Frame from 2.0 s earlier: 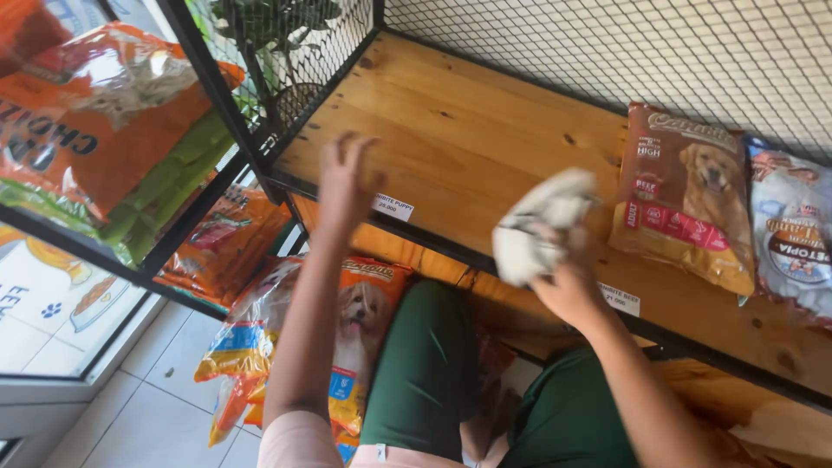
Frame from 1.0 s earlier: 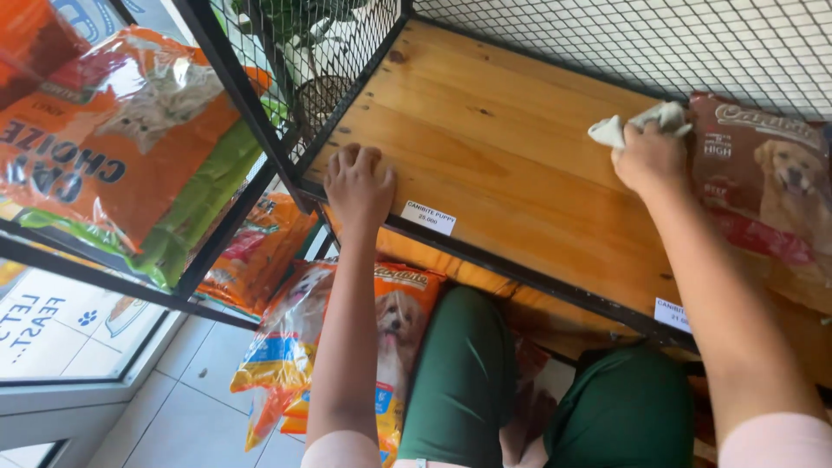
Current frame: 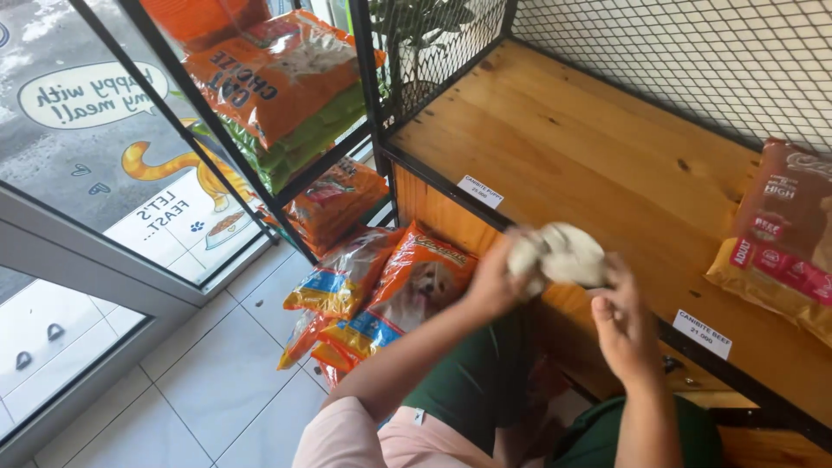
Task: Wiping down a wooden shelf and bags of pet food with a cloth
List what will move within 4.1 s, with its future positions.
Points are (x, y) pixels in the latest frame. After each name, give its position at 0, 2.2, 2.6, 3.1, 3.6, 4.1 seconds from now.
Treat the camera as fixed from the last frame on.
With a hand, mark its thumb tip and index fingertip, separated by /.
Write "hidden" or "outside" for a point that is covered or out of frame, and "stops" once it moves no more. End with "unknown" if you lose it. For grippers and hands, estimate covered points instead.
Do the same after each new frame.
off-white cloth: (562, 256) (554, 251) (462, 160) (602, 280) (653, 245) outside
left hand: (533, 272)/(535, 234) (547, 265)/(550, 248) (455, 153)/(450, 145) (614, 270)/(606, 261) (623, 227)/(625, 194) (610, 235)/(609, 211)
right hand: (603, 301)/(607, 277) (593, 261)/(592, 250) (615, 265)/(616, 249) (618, 302)/(641, 278) (632, 251)/(652, 228) outside

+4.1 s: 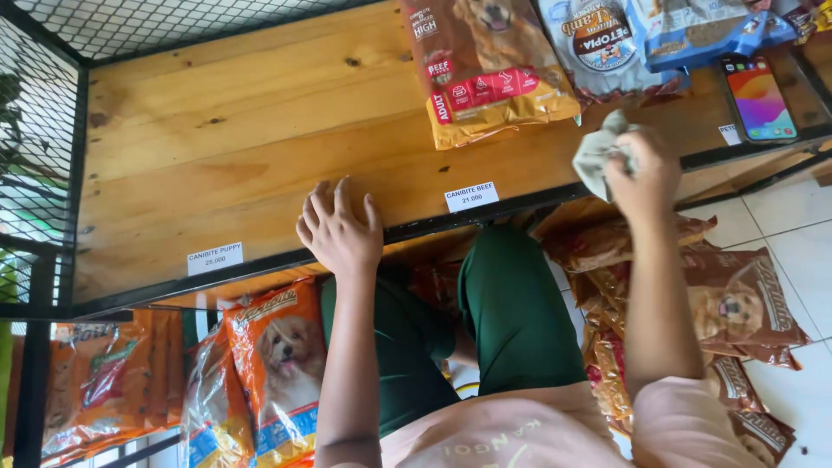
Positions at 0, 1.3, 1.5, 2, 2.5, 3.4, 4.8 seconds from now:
off-white cloth: (602, 156) (362, 19) (353, 24) (425, 249) (428, 199) (620, 129) (433, 195)
left hand: (369, 199)/(345, 180) (284, 191)/(249, 173) (282, 190)/(247, 173) (273, 192)/(244, 175) (269, 197)/(242, 181) (264, 197)/(240, 183) (439, 217)/(431, 199)
right hand: (606, 158)/(609, 148) (352, 35)/(339, 10) (365, 40)/(348, 35) (420, 222)/(428, 236) (419, 232)/(425, 227) (599, 137)/(609, 138) (466, 265)/(474, 228)

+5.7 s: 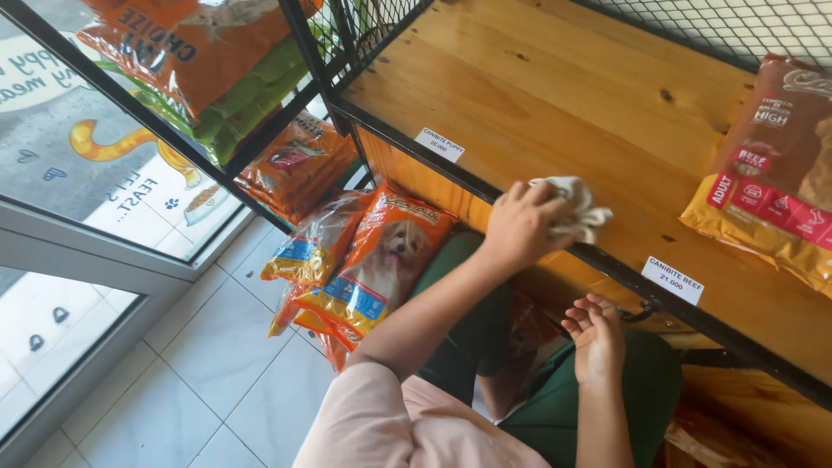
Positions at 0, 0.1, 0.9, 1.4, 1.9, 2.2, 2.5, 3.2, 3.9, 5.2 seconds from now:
off-white cloth: (575, 209) (548, 183) (485, 116) (524, 198) (640, 307) (554, 206) (562, 157) (517, 51) (505, 61) (506, 304)
left hand: (571, 228)/(561, 204) (531, 190)/(530, 170) (469, 116)/(472, 101) (526, 225)/(519, 206) (492, 204)/(512, 187) (443, 84)/(433, 58) (442, 94)/(431, 81) (433, 91)/(418, 62) (441, 81)/(414, 58) (464, 166)/(479, 154)
right hand: (594, 310)/(593, 296) (589, 309)/(588, 295) (578, 300)/(575, 288) (585, 304)/(572, 280) (538, 318)/(564, 264) (545, 244)/(572, 177) (590, 164)/(573, 138) (545, 68)/(530, 49) (521, 78)/(516, 61) (514, 310)/(513, 283)

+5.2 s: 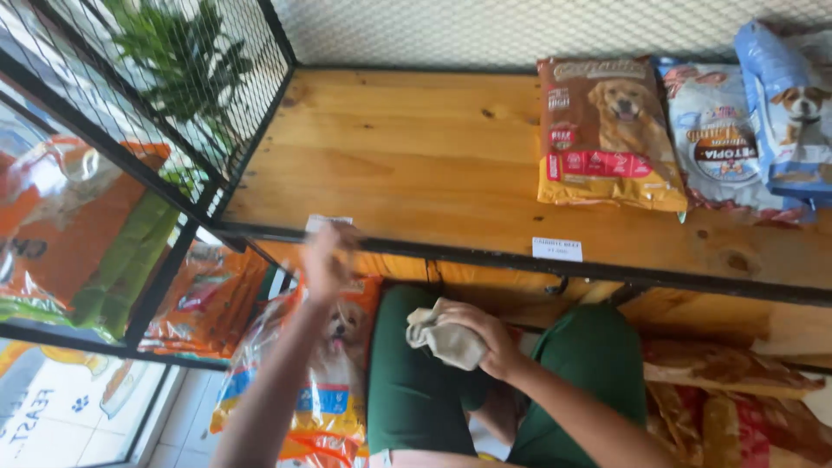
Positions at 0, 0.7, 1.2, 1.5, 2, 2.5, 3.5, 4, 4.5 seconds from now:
off-white cloth: (446, 337) (463, 178) (302, 109) (269, 128) (248, 234) (319, 219) outside outside outside
brown Canibite dog food bag: (767, 434) (767, 434) (767, 434) (767, 434) (767, 434) (767, 434) (767, 434) outside (814, 448)
left hand: (347, 242)/(354, 226) (480, 228)/(484, 191) (301, 113)/(302, 111) (270, 138)/(260, 136) (248, 227)/(228, 240) (358, 225)/(338, 224) (625, 445)/(625, 426) (639, 462)/(644, 449) (647, 452)/(653, 442)
right hand: (455, 338)/(442, 316) (521, 219)/(518, 207) (521, 218)/(512, 207) (522, 214)/(512, 205) (526, 224)/(515, 211) (504, 228)/(500, 218) outside (728, 449)/outside (725, 464)/outside

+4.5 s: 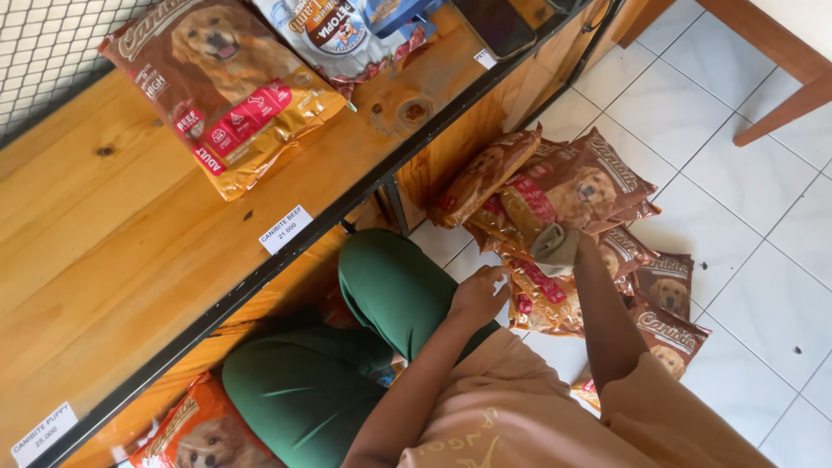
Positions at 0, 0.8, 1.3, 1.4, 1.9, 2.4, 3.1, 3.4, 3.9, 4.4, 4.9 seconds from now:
off-white cloth: (556, 248) (623, 335) (547, 337) (535, 326) (449, 278) (394, 278) (430, 203) (374, 248) (430, 203) (415, 223) (429, 252)
brown Canibite dog food bag: (572, 198) (571, 239) (426, 286) (411, 294) (406, 299) (411, 297) (407, 306) (402, 311) (406, 308) (414, 314) (411, 314)
left hand: (506, 287)/(506, 275) (459, 250)/(469, 254) (415, 307)/(400, 280) (410, 303)/(395, 281) (402, 293)/(391, 282) (409, 288)/(401, 277) (424, 291)/(411, 276) (427, 290)/(419, 281) (419, 297)/(410, 282) (406, 296)/(407, 290) (396, 292)/(403, 288)
right hand: (555, 237)/(580, 221) (567, 304)/(582, 259) (513, 328)/(513, 290) (502, 301)/(503, 262) (409, 312)/(382, 294) (396, 279)/(376, 277) (392, 219)/(393, 208) (374, 249)/(369, 240) (428, 212)/(424, 194) (428, 236)/(426, 226) (431, 242)/(433, 233)

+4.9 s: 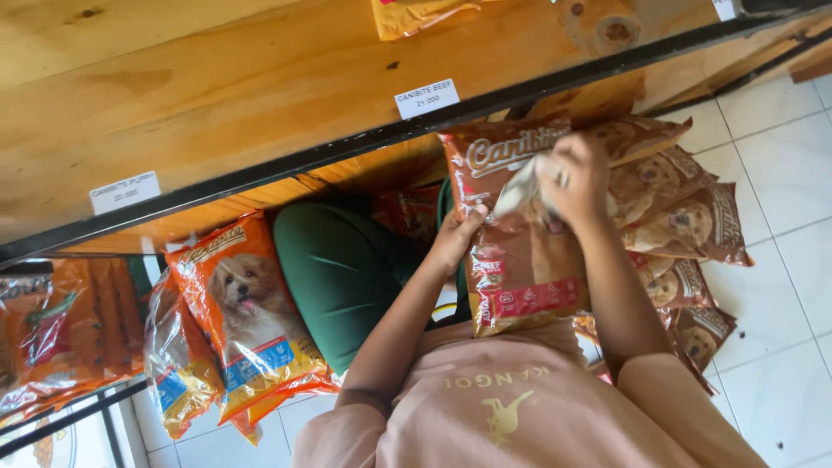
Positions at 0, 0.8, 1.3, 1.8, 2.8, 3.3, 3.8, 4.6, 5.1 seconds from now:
off-white cloth: (530, 186) (669, 219) (499, 279) (484, 228) (523, 263) (532, 275) (602, 276) hidden hidden
brown Canibite dog food bag: (517, 231) (523, 228) (513, 222) (519, 233) (518, 225) (520, 219) (537, 236) (553, 221) (536, 219)
left hand: (483, 210)/(485, 210) (493, 213)/(490, 212) (457, 188)/(476, 197) (478, 194)/(485, 192) (464, 201)/(472, 190) (463, 196)/(465, 191) (541, 233)/(516, 196) (533, 242)/(562, 256) (456, 236)/(452, 205)
right hand: (539, 176)/(545, 169) (647, 204)/(643, 195) (490, 300)/(494, 293) (472, 215)/(478, 212) (510, 282)/(503, 278) (481, 330)/(483, 322) (599, 260)/(599, 258) (628, 231)/(619, 225) (611, 210)/(601, 203)

